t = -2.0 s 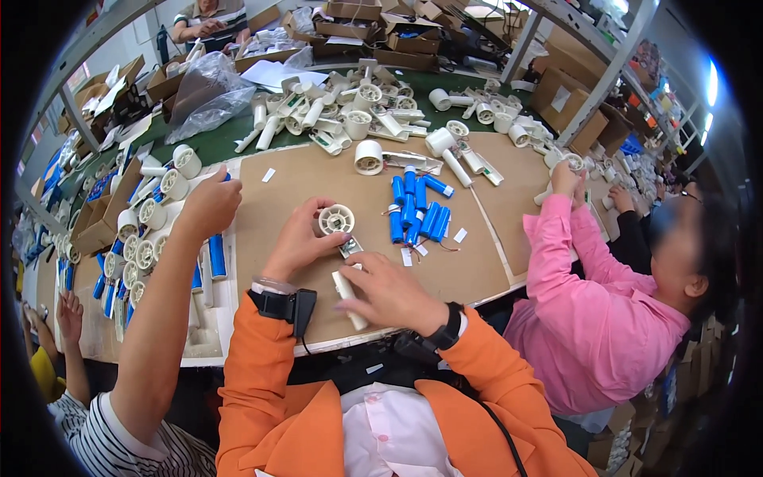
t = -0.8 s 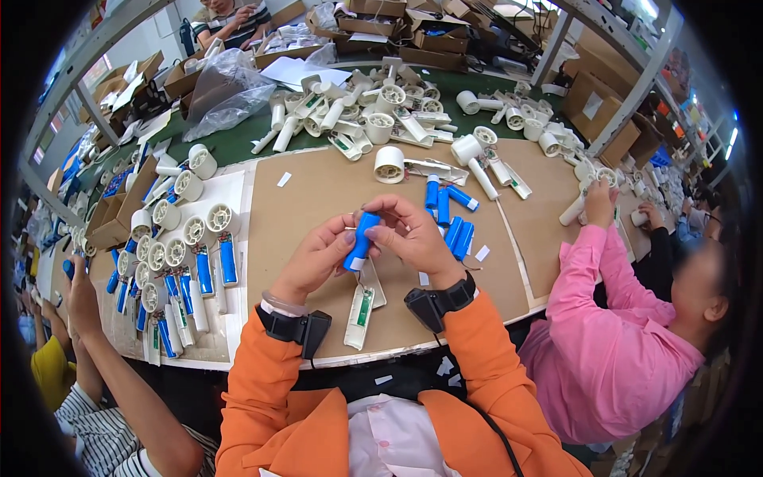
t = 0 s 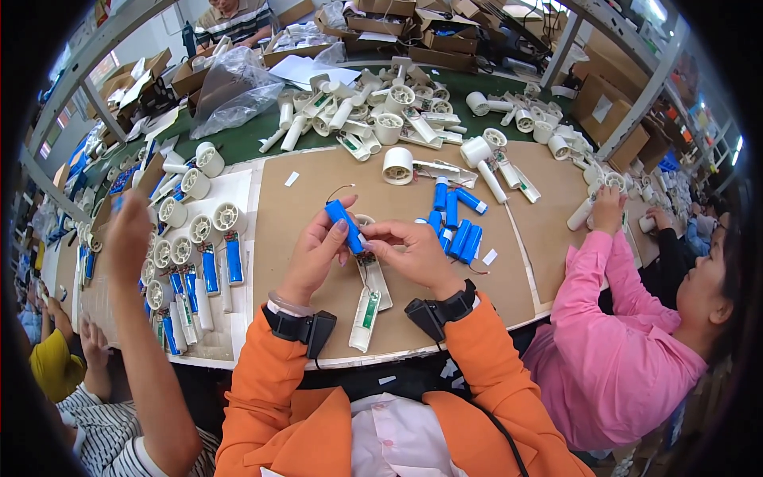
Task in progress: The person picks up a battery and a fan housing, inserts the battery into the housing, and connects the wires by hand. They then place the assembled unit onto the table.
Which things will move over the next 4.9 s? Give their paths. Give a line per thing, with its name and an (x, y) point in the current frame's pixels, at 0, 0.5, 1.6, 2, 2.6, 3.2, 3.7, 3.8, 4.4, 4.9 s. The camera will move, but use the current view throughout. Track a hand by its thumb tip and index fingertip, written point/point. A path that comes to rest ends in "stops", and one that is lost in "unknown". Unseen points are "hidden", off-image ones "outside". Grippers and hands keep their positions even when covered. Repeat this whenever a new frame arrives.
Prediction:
blue battery with wires: (345, 227) (350, 228) (353, 229) (352, 229) (361, 232) (382, 268) (375, 266) (375, 263) (401, 252) (383, 268)
left hand: (344, 221)/(352, 199) (347, 221)/(356, 201) (350, 222)/(355, 199) (350, 224)/(353, 196) (356, 233)/(356, 196) (374, 258)/(377, 206) (376, 256)/(373, 203) (374, 251)/(370, 201) (364, 255)/(330, 201) (367, 298)/(355, 239)
right hand: (369, 247)/(362, 227) (374, 241)/(365, 234) (385, 235)/(381, 229) (381, 240)/(380, 232) (416, 283)/(419, 275) (380, 290)/(371, 234) (390, 287)/(380, 237) (388, 289)/(379, 235) (412, 269)/(388, 230) (394, 281)/(371, 251)

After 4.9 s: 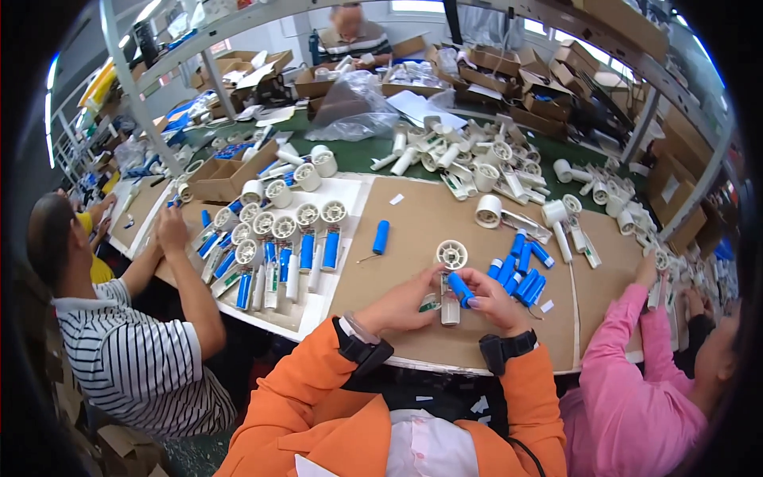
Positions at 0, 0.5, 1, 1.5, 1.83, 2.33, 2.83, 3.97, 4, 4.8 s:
blue battery with wires: (460, 289) (464, 294) (476, 283) (463, 301) (460, 303) (454, 308) (452, 309) (446, 314) stops
left hand: (437, 313)/(441, 261) (440, 298)/(446, 255) (438, 297)/(450, 240) (445, 292)/(461, 238) (438, 295)/(459, 243) (437, 295)/(459, 244) (438, 294)/(460, 244) (452, 299)/(458, 247) stops
right hand: (466, 302)/(452, 275) (470, 309)/(455, 280) (476, 307)/(475, 264) (468, 327)/(462, 279) (464, 327)/(461, 283) (459, 332)/(456, 291) (457, 330)/(456, 290) (449, 315)/(455, 290) (451, 315)/(457, 290) (465, 299)/(470, 297)

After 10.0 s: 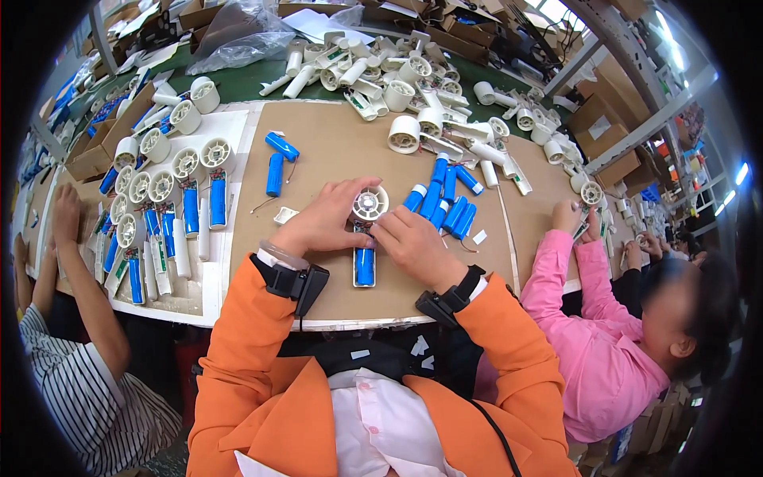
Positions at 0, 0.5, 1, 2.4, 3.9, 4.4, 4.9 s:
white fan housing with wired cover: (366, 231) (363, 229) (351, 232) (240, 123) stops
blue battery with wires: (364, 264) (360, 263) (341, 243) hidden (244, 139) stops
left hand: (367, 244)/(378, 182) (375, 239)/(364, 173) (344, 252)/(344, 194) (257, 141)/(250, 113) (389, 265)/(401, 264) (375, 196)/(374, 203) (375, 180)/(355, 140)
right hand: (386, 239)/(381, 232) (428, 200)/(426, 192) (423, 203)/(421, 197) (408, 212)/(406, 207) (454, 195)/(455, 187) (404, 151)/(408, 119) (423, 103)/(434, 81)

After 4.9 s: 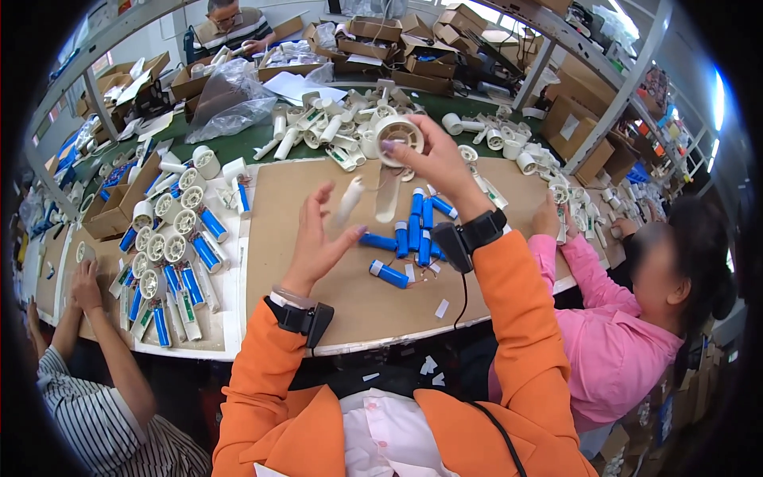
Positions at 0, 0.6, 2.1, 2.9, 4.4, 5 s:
white fan housing with wired cover: (392, 167) (341, 263) (349, 266) stops
blue battery with wires and white tape: (389, 274) (389, 274) (345, 246) (344, 248) (371, 296) (381, 272)
left hand: (357, 219)/(336, 187) (335, 290)/(336, 270) (348, 250)/(355, 235) (352, 250)/(353, 239) (362, 282)/(381, 277) (330, 248)/(324, 212)
right hand: (385, 146)/(393, 124) (335, 241)/(338, 236) (372, 275)/(373, 258) (373, 270)/(371, 262) (373, 327)/(361, 269) (382, 302)/(382, 250)

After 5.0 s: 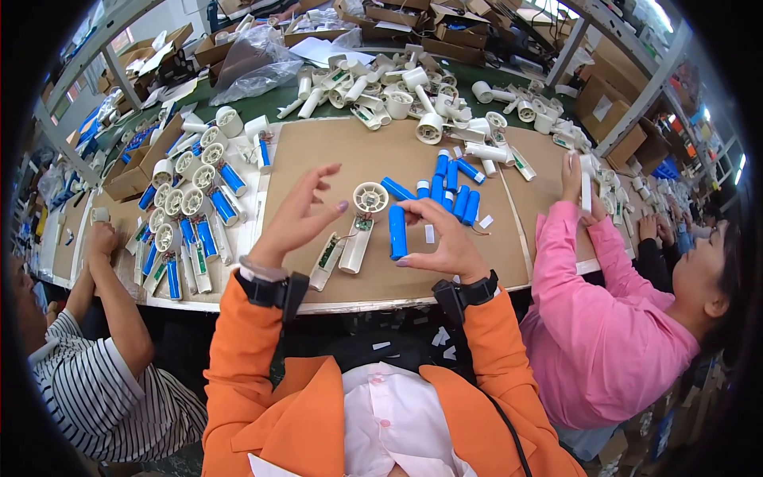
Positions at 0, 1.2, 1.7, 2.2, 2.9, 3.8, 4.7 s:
blue battery with wires and white tape: (397, 233) (381, 255) (376, 253) stops
left hand: (346, 205)/(343, 169) (360, 236)/(371, 181) (360, 233)/(374, 181) (360, 236)/(374, 183) (365, 241)/(372, 187) (372, 241)/(373, 188) (367, 245)/(372, 193)
right hand: (396, 262)/(399, 208) (392, 283)/(380, 234) (387, 275)/(376, 230) (381, 277)/(376, 231) (380, 280)/(376, 232) (373, 281)/(374, 231) (394, 243)/(388, 229)

